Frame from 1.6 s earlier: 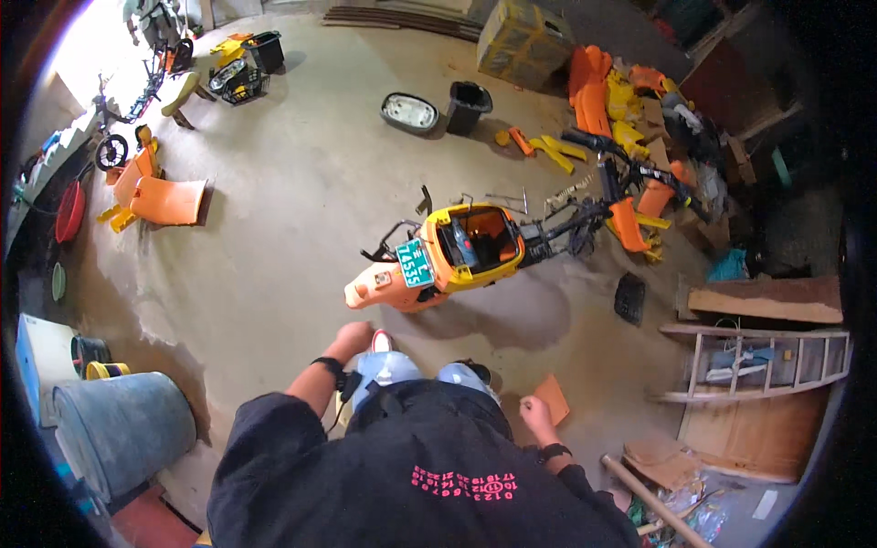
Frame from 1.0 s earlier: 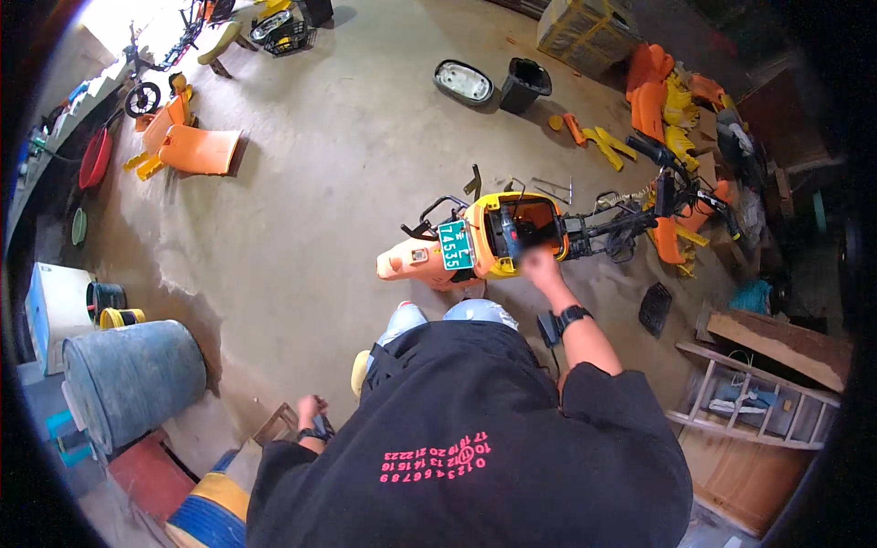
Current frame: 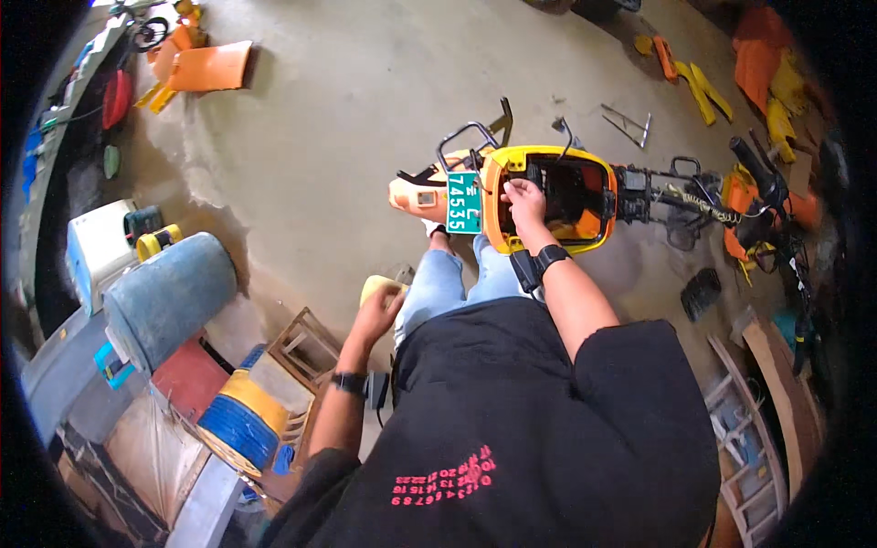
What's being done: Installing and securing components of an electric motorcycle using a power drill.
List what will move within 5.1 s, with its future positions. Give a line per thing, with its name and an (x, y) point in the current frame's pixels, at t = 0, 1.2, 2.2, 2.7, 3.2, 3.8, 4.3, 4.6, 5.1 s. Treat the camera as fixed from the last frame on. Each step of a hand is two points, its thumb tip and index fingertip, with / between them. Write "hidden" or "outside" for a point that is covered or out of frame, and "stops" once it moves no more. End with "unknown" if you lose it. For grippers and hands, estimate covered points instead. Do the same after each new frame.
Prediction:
left hand: (402, 297)/(397, 289) (509, 193)/(487, 156) (509, 190)/(487, 157) (510, 192)/(487, 157) (509, 193)/(484, 158) (506, 176)/(502, 159) (497, 146)/(491, 133) (485, 144)/(491, 124) (504, 176)/(499, 152)
right hand: (506, 183)/(510, 182) (508, 177)/(510, 175) (510, 177)/(510, 170) (511, 181)/(516, 181) (518, 271)/(519, 274) (409, 353)/(407, 349) (394, 345)/(388, 336) (349, 330)/(342, 327) (421, 341)/(419, 339)

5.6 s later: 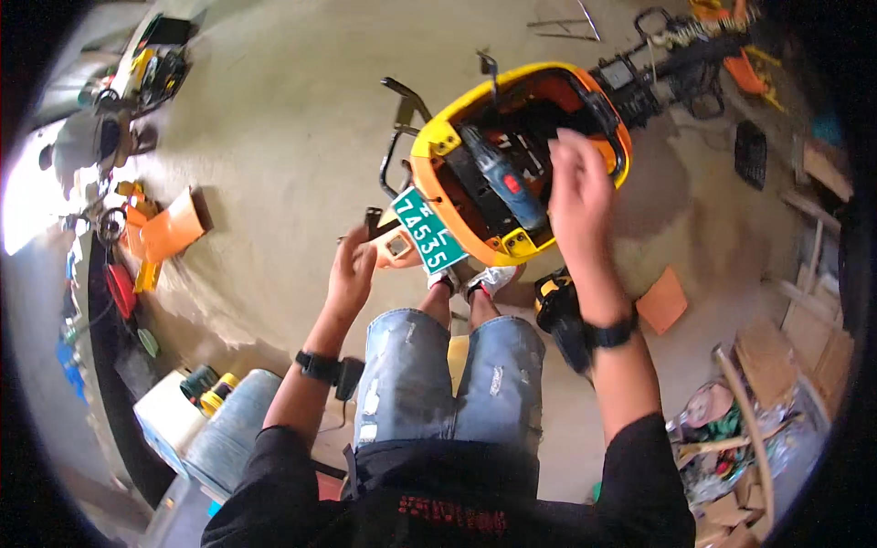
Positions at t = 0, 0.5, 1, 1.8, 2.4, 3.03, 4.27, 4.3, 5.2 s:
blue and black cordless drill: (507, 184) (507, 184) (507, 184) (507, 184) (505, 171) (584, 346) (517, 211) (507, 197) (458, 156)
left hand: (373, 249)/(363, 229) (318, 416)/(321, 419) (204, 247)/(216, 249) (198, 233)/(207, 236) (203, 356)/(212, 354) (206, 358)/(208, 314) (283, 314)/(290, 310) (281, 332)/(286, 331) (437, 435)/(443, 428)
right hand: (565, 153)/(562, 139) (499, 98)/(529, 116) (506, 110)/(537, 122) (496, 107)/(533, 118) (503, 202)/(527, 184) (560, 367)/(589, 321) (512, 220)/(500, 218) (508, 207)/(496, 207) (475, 165)/(474, 158)

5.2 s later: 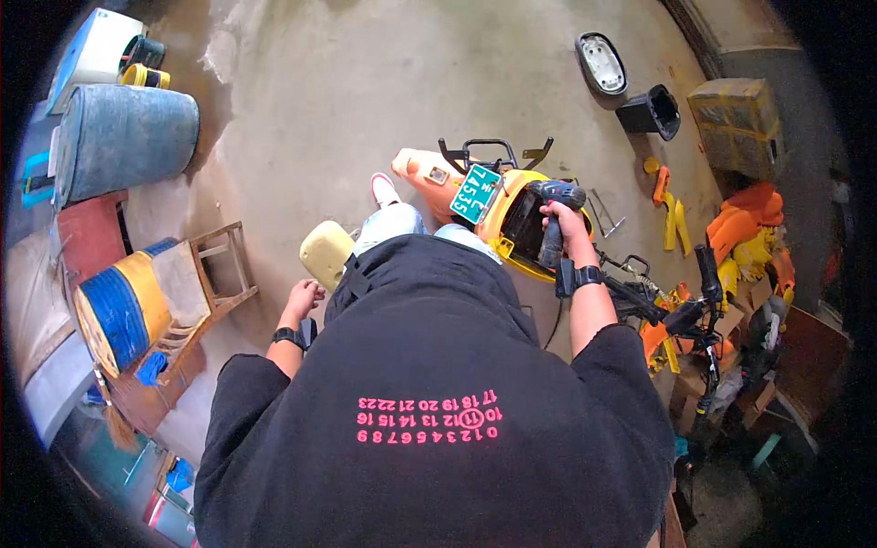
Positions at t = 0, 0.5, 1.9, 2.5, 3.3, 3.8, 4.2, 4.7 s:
blue and black cordless drill: (559, 201) (562, 198) (541, 172) (553, 180) (554, 196) (552, 190) (549, 190) (555, 207)
left hand: (316, 283)/(320, 284) (316, 291)/(319, 291) (322, 287)/(326, 288) (322, 286)/(325, 286) (322, 282)/(326, 282) (319, 273)/(321, 272) (318, 269)/(320, 269) (318, 259)/(321, 259)
right hand: (551, 208)/(549, 205) (552, 202)/(550, 200) (541, 186)/(544, 189) (549, 194)/(549, 195) (547, 203)/(546, 204) (546, 201)/(545, 201) (544, 199)/(542, 195) (546, 215)/(545, 210)

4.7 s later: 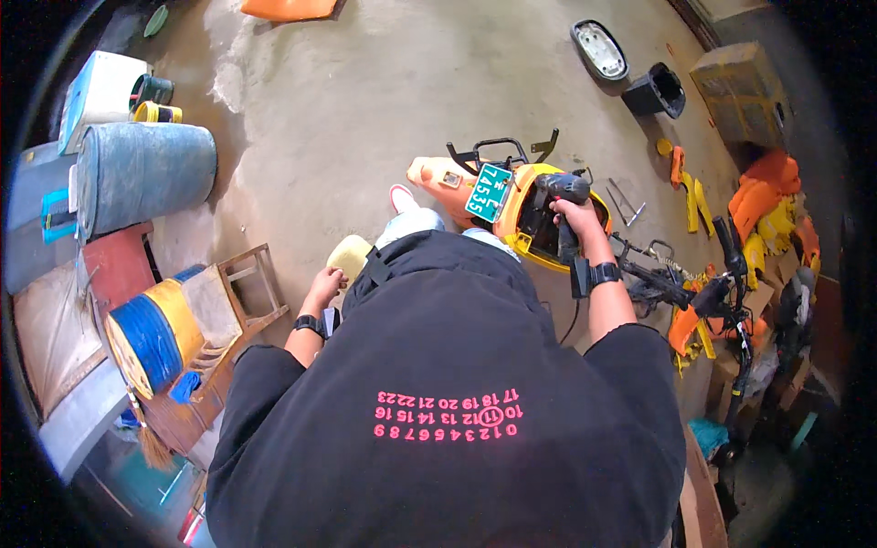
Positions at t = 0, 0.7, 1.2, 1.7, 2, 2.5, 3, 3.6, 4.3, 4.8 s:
blue and black cordless drill: (565, 195) (557, 257) (549, 255) (549, 253) (528, 251) (533, 245) (530, 240) (546, 269) (447, 339) (451, 312)
left hand: (340, 270)/(344, 270) (330, 256)/(332, 259) (333, 269)/(336, 270) (336, 272)/(338, 274) (340, 270)/(340, 270) (338, 264)/(340, 265) (341, 262)/(343, 263) (330, 269)/(327, 268) (359, 101)/(364, 106) (405, 104)/(408, 108)
right hand: (557, 204)/(556, 200) (548, 266)/(542, 262) (542, 265)/(535, 264) (541, 261)/(537, 259) (525, 265)/(533, 239) (526, 260)/(534, 235) (525, 254)/(528, 233) (539, 283)/(539, 276) (428, 342)/(428, 345) (354, 319)/(353, 321)

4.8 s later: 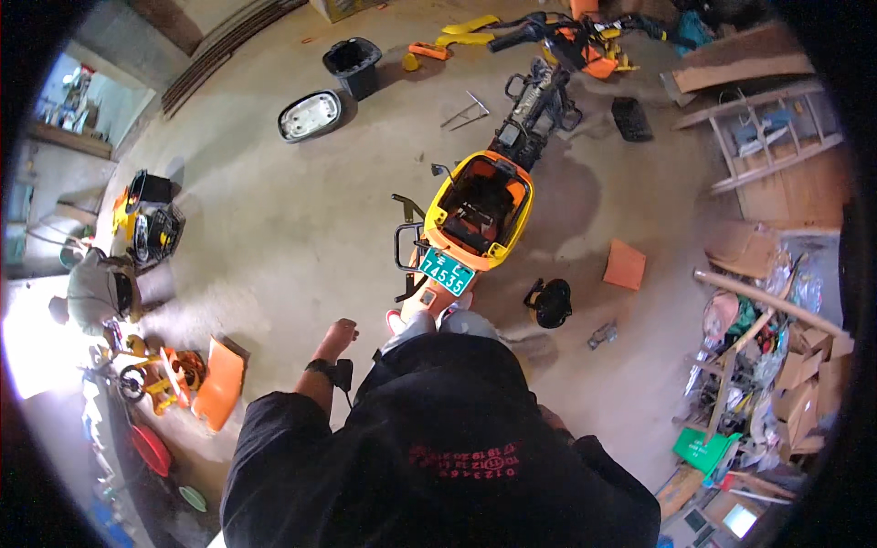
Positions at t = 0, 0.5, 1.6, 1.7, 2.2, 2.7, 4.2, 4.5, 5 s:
blue and black cordless drill: (547, 323) (527, 314) (497, 304) stops
black metal rear rack: (407, 247) (407, 247) hidden hidden hidden (393, 246) (432, 250) (469, 231) (457, 245)
left hand: (351, 329)/(354, 325) (352, 346)/(353, 345) (321, 327)/(316, 327) (321, 328)/(316, 328) (371, 278)/(370, 277) (403, 245)/(407, 246) (423, 233)/(413, 247) (446, 211)/(438, 224) (425, 235)/(420, 250)
right hand: (531, 412)/(533, 411) (524, 327)/(540, 309) (492, 315)/(504, 303) (492, 314)/(506, 304) (485, 315)/(493, 310) (453, 398)/(456, 395) (460, 324)/(469, 305) (506, 341)/(514, 332) (511, 282)/(515, 277)

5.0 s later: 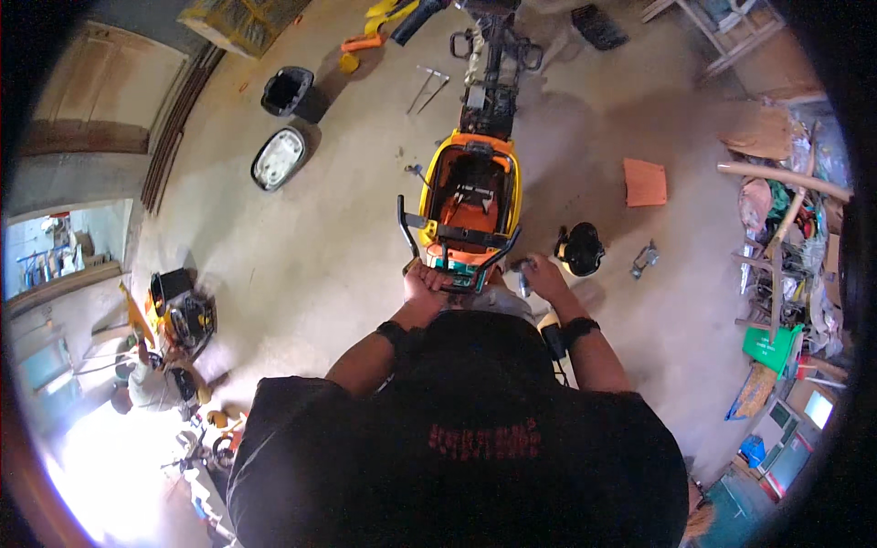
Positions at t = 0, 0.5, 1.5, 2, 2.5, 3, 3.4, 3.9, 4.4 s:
left hand: (422, 259)/(422, 277) (433, 258)/(434, 268) (453, 259)/(454, 269) (402, 243)/(398, 254) (439, 206)/(420, 198) (434, 213)/(426, 200) (438, 213)/(429, 204) (436, 211)/(427, 196) (437, 211)/(427, 194)
right hand: (525, 269)/(530, 260) (493, 262)/(489, 275) (500, 269)/(502, 275) (511, 263)/(513, 265) (471, 215)/(474, 221) (457, 231)/(456, 238) (468, 219)/(469, 222) (453, 241)/(453, 245) (457, 239)/(458, 234)

